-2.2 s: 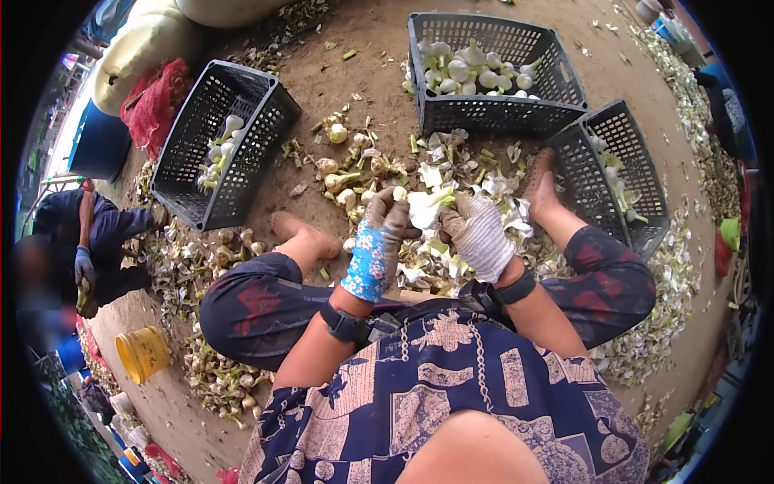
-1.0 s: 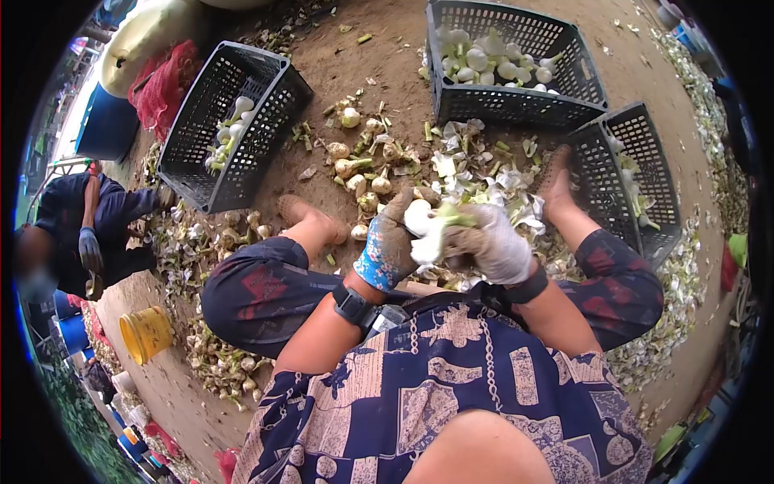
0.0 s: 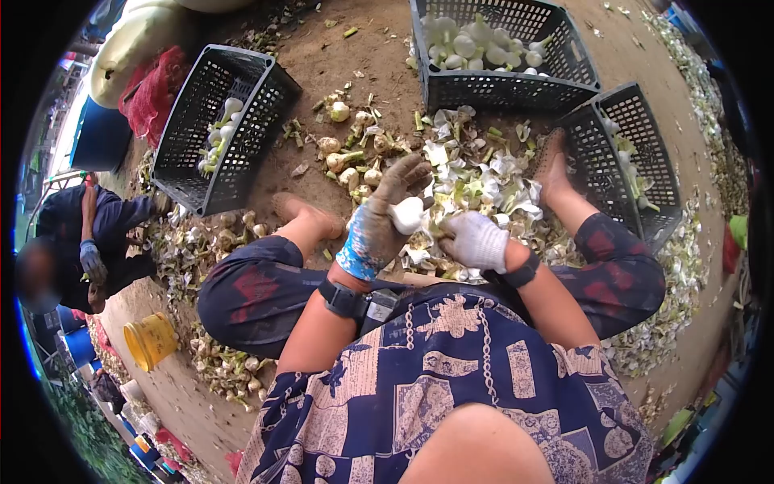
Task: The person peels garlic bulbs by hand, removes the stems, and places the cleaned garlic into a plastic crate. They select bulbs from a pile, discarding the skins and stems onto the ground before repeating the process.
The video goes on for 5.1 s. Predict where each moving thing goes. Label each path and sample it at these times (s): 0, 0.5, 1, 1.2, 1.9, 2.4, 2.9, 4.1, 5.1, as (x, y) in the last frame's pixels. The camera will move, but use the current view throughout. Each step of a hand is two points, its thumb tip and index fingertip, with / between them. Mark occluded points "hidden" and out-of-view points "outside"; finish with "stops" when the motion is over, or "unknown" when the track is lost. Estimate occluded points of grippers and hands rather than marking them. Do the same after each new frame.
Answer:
garlic bulb: (408, 214) (395, 189) (599, 146) (636, 127) hidden hidden hidden hidden hidden
garlic bulb: hidden hidden hidden hidden (473, 180) (463, 203) (450, 195) (451, 222) (539, 189)
left hand: (391, 173)/(416, 159) (373, 161)/(409, 160) (422, 160)/(411, 135) (388, 157)/(383, 129) (473, 208)/(478, 158) (443, 170)/(471, 188) (441, 201)/(432, 176) (426, 235)/(435, 221) (447, 231)/(450, 200)
right hand: (448, 241)/(451, 235) (435, 250)/(411, 220) (591, 159)/(595, 124) (646, 176)/(648, 153) (483, 168)/(476, 185) (498, 215)/(479, 202) (460, 217)/(459, 212) (512, 228)/(508, 216) (547, 204)/(538, 166)

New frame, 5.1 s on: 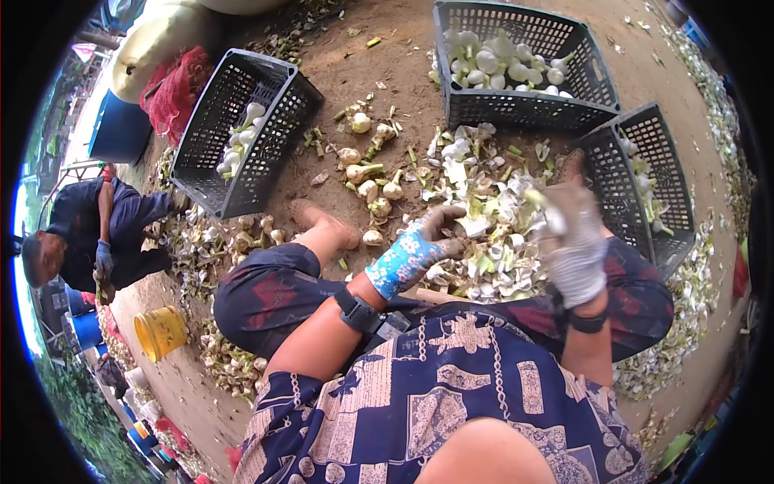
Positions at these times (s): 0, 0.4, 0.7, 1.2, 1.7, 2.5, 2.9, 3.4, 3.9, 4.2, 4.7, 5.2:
garlic bulb: (383, 133) (417, 155) (447, 176) (503, 220) (514, 257) (494, 209) (475, 237) (478, 246) (429, 218) (502, 235) (693, 262) (680, 181)
left hand: (461, 254)/(465, 222) (397, 144)/(390, 123) (398, 144)/(396, 137) (522, 236)/(506, 181) (512, 280)/(534, 215) (485, 227)/(488, 192) (462, 196)/(490, 204) (486, 245)/(487, 217) (412, 183)/(456, 163) (468, 195)/(500, 192) (496, 126)/(492, 125) (415, 208)/(412, 198)
right hand: (560, 233)/(554, 195) (572, 200)/(565, 189) (497, 205)/(502, 193) (523, 201)/(512, 201) (528, 240)/(519, 232) (491, 238)/(490, 230) (534, 237)/(547, 209) (480, 254)/(484, 249) (527, 286)/(525, 257) (515, 255)/(526, 206) (685, 250)/(694, 243) (666, 181)/(666, 182)

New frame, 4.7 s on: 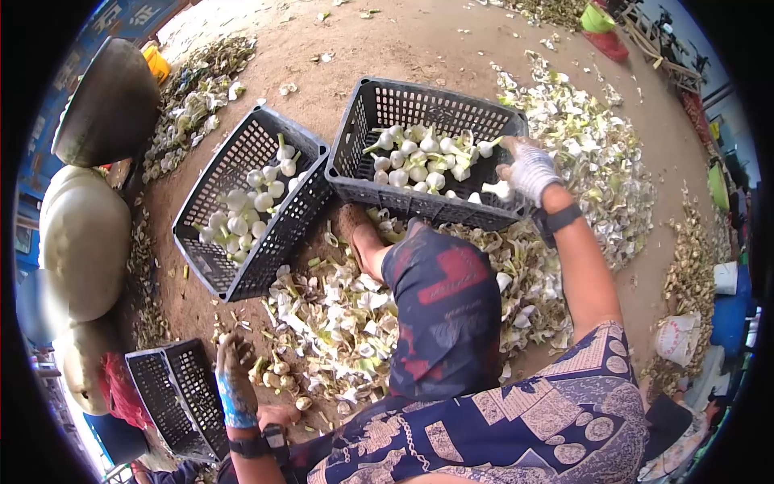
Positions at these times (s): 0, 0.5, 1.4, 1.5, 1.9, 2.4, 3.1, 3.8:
garlic bulb: (501, 190) (447, 115) hidden hidden hidden hidden hidden hidden
pile of garlic skins: (339, 327) (339, 327) (339, 327) (339, 327) (339, 327) (349, 295) (480, 294) hidden
left hand: (226, 349)/(234, 335) (271, 398)/(269, 389) (313, 420)/(311, 414) (318, 422)/(316, 421) (286, 425)/(283, 421) (311, 424)/(310, 425) (322, 423)/(317, 422) (322, 394)/(316, 389)
right hand: (502, 166)/(506, 142) (442, 116)/(446, 115) (495, 235)/(485, 233) (508, 277)/(507, 267) (444, 314)/(442, 299) (276, 312)/(269, 303) (455, 323)/(442, 306) (509, 217)/(493, 218)

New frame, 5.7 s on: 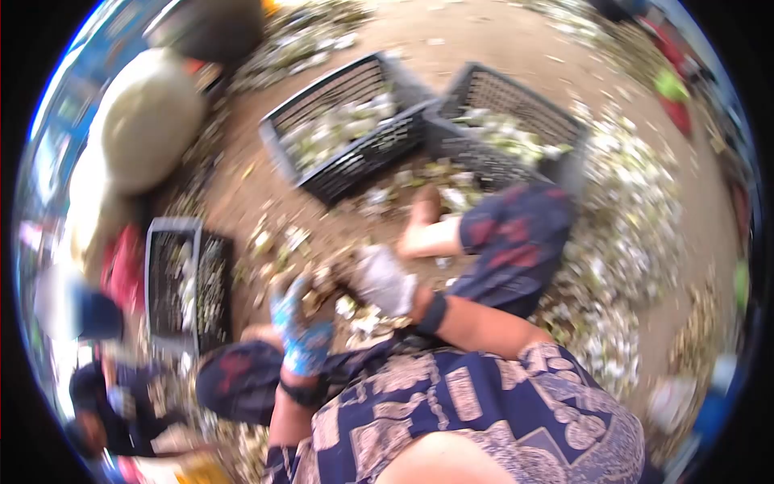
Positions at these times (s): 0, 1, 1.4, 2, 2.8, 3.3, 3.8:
garlic bulb: (324, 283) (295, 298) (298, 302) (305, 297) (288, 311) (271, 321) (290, 305)
garlic bulb: hidden (276, 292) (276, 292) (276, 292) (276, 292) (301, 282) (296, 293)
left hand: (328, 297)/(312, 274) (292, 301)/(294, 286) (294, 295)/(302, 288) (304, 294)/(296, 286) (270, 301)/(277, 299) (256, 307)/(257, 301) (298, 291)/(293, 287)
right hand: (328, 277)/(328, 278) (301, 312)/(307, 311) (346, 281)/(347, 265) (310, 303)/(316, 300) (300, 319)/(299, 308) (317, 283)/(301, 277) (300, 292)/(278, 272)

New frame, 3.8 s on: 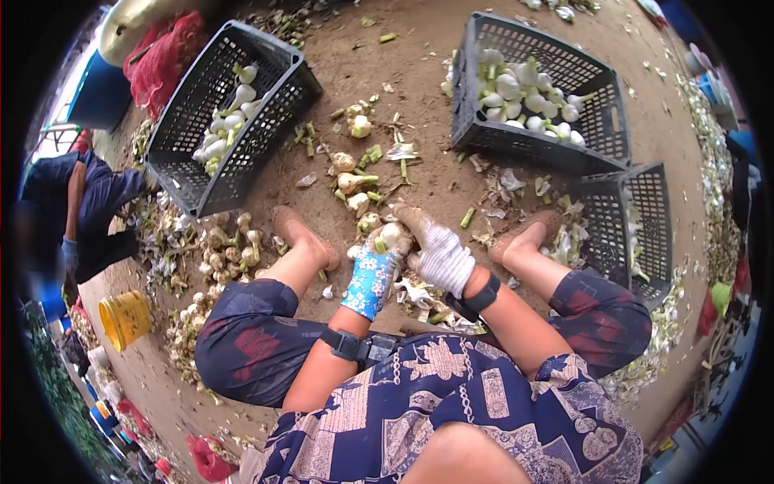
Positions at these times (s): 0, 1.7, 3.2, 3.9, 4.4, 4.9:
garlic bulb: (380, 246) (398, 281) hidden (376, 264) hidden hidden
garlic bulb: (394, 236) (418, 257) (379, 221) (395, 240) (424, 236) (431, 238)
left hand: (405, 242)/(392, 225) (398, 255)/(406, 249) (350, 230)/(368, 222) (372, 235)/(382, 233) (403, 260)/(404, 245) (422, 278)/(417, 253)
right hand: (407, 245)/(400, 207) (518, 317)/(515, 299) (479, 426)/(468, 416) (410, 282)/(409, 275) (422, 261)/(436, 262) (434, 262)/(436, 271)

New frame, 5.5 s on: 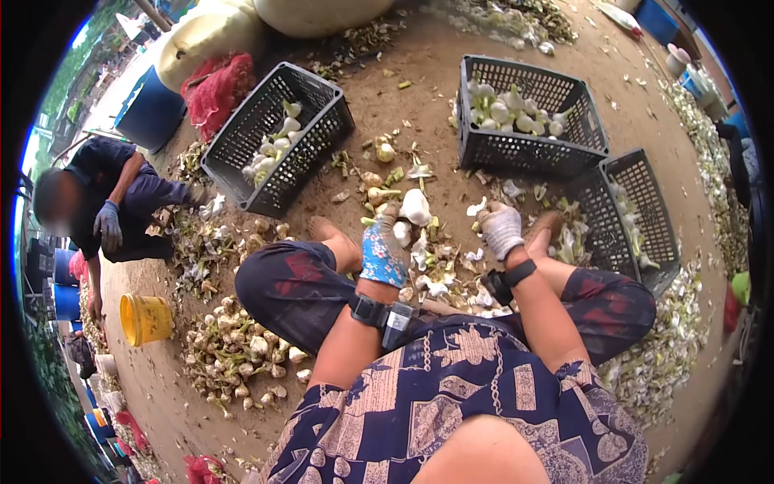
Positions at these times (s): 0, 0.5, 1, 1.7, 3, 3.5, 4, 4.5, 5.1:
garlic bulb: (400, 231) (489, 222) (647, 189) hidden hidden hidden hidden hidden hidden
garlic bulb: (415, 207) (488, 200) (658, 183) hidden hidden hidden hidden hidden hidden
garlic bulb: hidden hidden hidden (400, 212) (495, 228) (488, 233) (476, 226) (489, 230) (489, 224)
left hand: (393, 204)/(406, 204) (443, 202)/(439, 195) (418, 161)/(441, 163) (350, 191)/(355, 190) (508, 247)/(494, 208) (496, 255)/(480, 206) (458, 201)/(478, 232) (488, 244)/(476, 208) (495, 245)/(479, 202)
right hand: (476, 218)/(479, 221) (476, 235)/(473, 203) (649, 191)/(660, 172) (401, 228)/(397, 226) (514, 228)/(508, 233) (511, 216)/(499, 218) (496, 238)/(486, 239) (504, 226)/(489, 223) (521, 217)/(498, 221)

